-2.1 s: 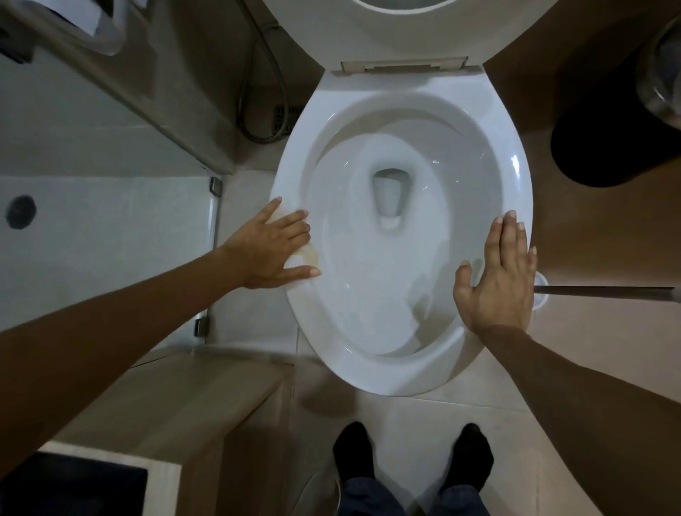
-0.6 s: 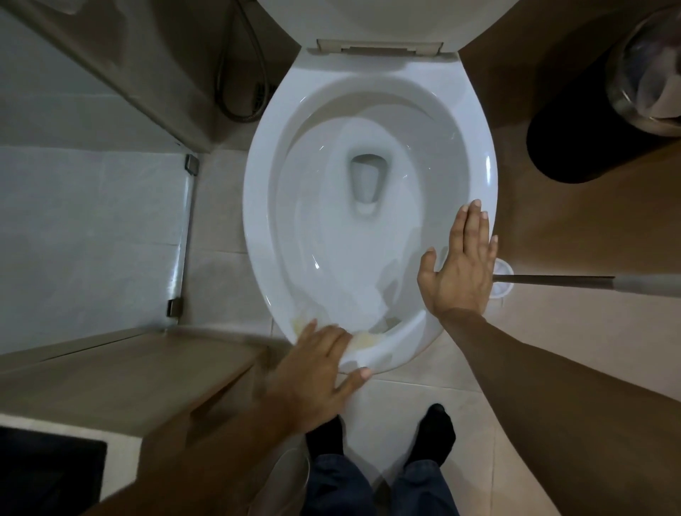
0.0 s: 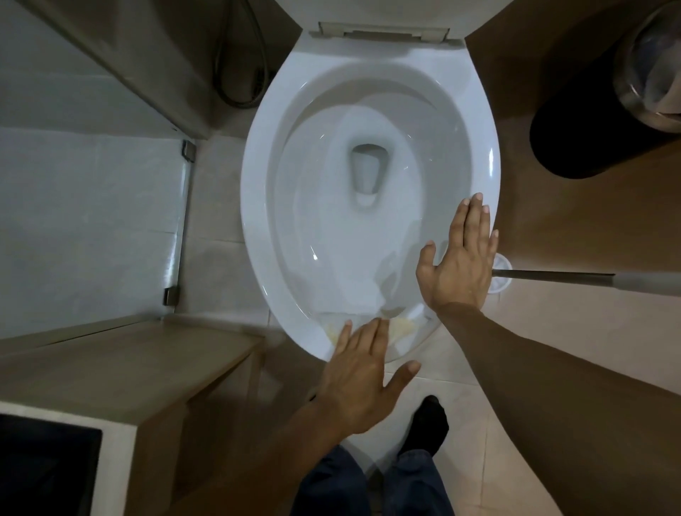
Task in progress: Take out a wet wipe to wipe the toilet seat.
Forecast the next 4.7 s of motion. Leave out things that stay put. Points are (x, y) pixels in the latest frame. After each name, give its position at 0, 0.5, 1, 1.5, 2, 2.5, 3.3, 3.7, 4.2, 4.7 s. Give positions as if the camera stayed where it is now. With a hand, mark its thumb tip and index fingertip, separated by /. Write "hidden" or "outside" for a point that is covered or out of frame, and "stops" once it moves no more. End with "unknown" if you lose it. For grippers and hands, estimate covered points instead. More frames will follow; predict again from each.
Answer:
white wet wipe: (369, 329) (386, 324) (320, 350) (280, 271) (284, 269) (265, 198) (265, 232) (260, 180) (263, 170) (288, 100)
left hand: (415, 363)/(387, 311) (425, 351)/(406, 303) (314, 384)/(327, 338) (288, 294)/(274, 249) (295, 292)/(278, 248) (281, 220)/(262, 186) (262, 248)/(256, 212) (250, 194)/(249, 156) (257, 189)/(257, 151) (275, 122)/(285, 77)
right hand: (431, 241)/(468, 201) (433, 241)/(470, 200) (434, 242)/(471, 201) (433, 243)/(472, 200) (433, 243)/(471, 201) (432, 242)/(470, 201) (348, 307)/(360, 263) (267, 306)/(256, 268) stops

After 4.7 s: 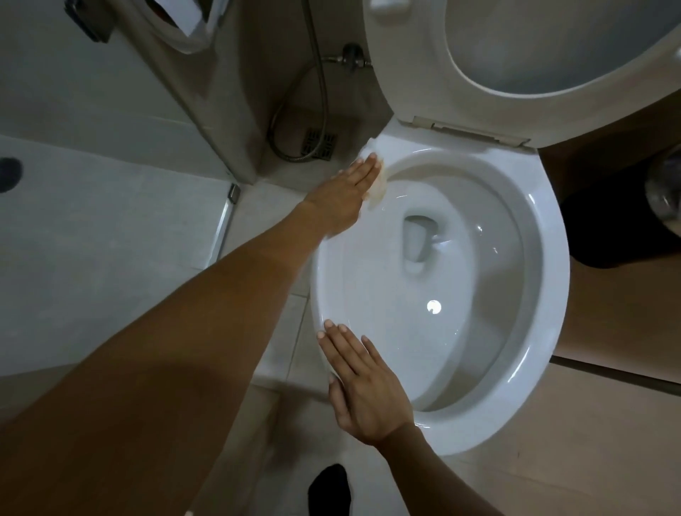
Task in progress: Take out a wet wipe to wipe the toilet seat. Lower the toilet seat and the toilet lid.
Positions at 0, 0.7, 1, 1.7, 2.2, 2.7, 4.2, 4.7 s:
white wet wipe: (375, 176) (337, 255) (341, 253) (251, 339) outside outside outside outside
left hand: (359, 192)/(375, 156) (324, 266)/(333, 229) (320, 272)/(331, 242) (221, 363)/(221, 334) outside outside (274, 452)/(195, 324) unknown
right hand: (332, 379)/(324, 331) (332, 374)/(325, 330) (330, 374)/(324, 330) (332, 373)/(325, 330) (334, 377)/(326, 331) (331, 377)/(325, 331) (578, 381)/(580, 264) unknown

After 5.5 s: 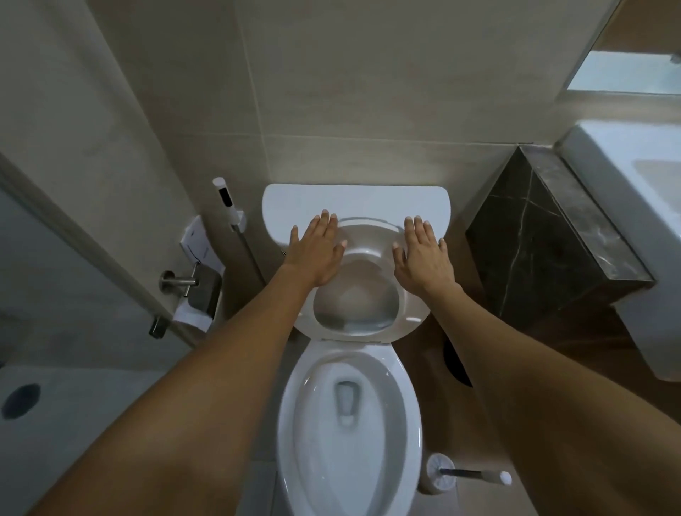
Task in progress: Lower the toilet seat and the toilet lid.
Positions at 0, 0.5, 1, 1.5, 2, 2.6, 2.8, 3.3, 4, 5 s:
white toilet seat ring: (360, 285) (357, 284) (359, 325) (358, 397) (353, 436) (352, 433) (351, 433) (350, 444) stops
white toilet lid: (358, 293) (358, 293) (358, 293) (358, 293) (358, 293) (358, 293) (358, 293) (358, 293) (358, 293) (363, 269)
left hand: (342, 240)/(332, 213) (348, 247)/(339, 217) (342, 325)/(336, 288) (335, 456)/(328, 419) outside/(332, 501) outside/(337, 507) outside/(336, 507) outside/(335, 488) (333, 351)/(325, 322) (343, 240)/(334, 213)
right hand: (396, 242)/(411, 215) (391, 240)/(401, 217) (396, 307)/(402, 276) (393, 451)/(393, 402) outside/(380, 494) outside/(375, 503) outside/(375, 503) outside/(380, 491) (402, 366)/(412, 336) (395, 243)/(407, 221)

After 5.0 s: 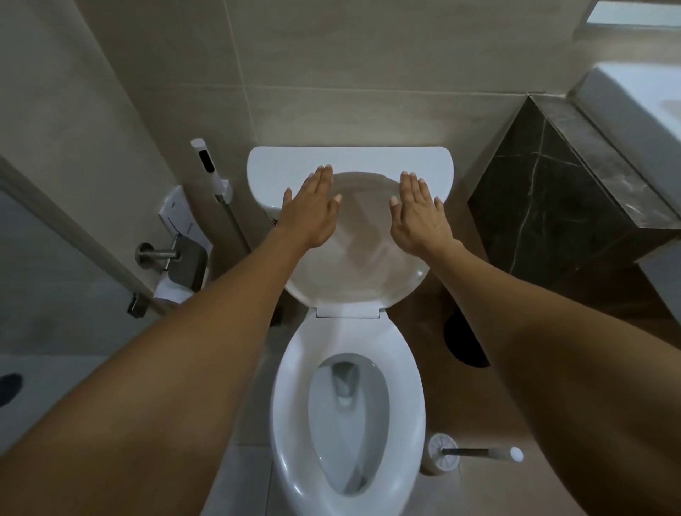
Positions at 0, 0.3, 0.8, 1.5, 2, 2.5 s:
white toilet lid: (359, 243) (357, 250) (343, 289) (349, 365) (349, 365) (346, 360)
left hand: (335, 195)/(325, 166) (335, 214)/(324, 182) (330, 347)/(322, 305) outside/(328, 460) outside/(337, 489) outside/(339, 488)
right hand: (394, 198)/(407, 174) (400, 210)/(409, 188) (410, 323)/(415, 285) (398, 506)/(395, 446) outside/(386, 477) outside/(387, 475)

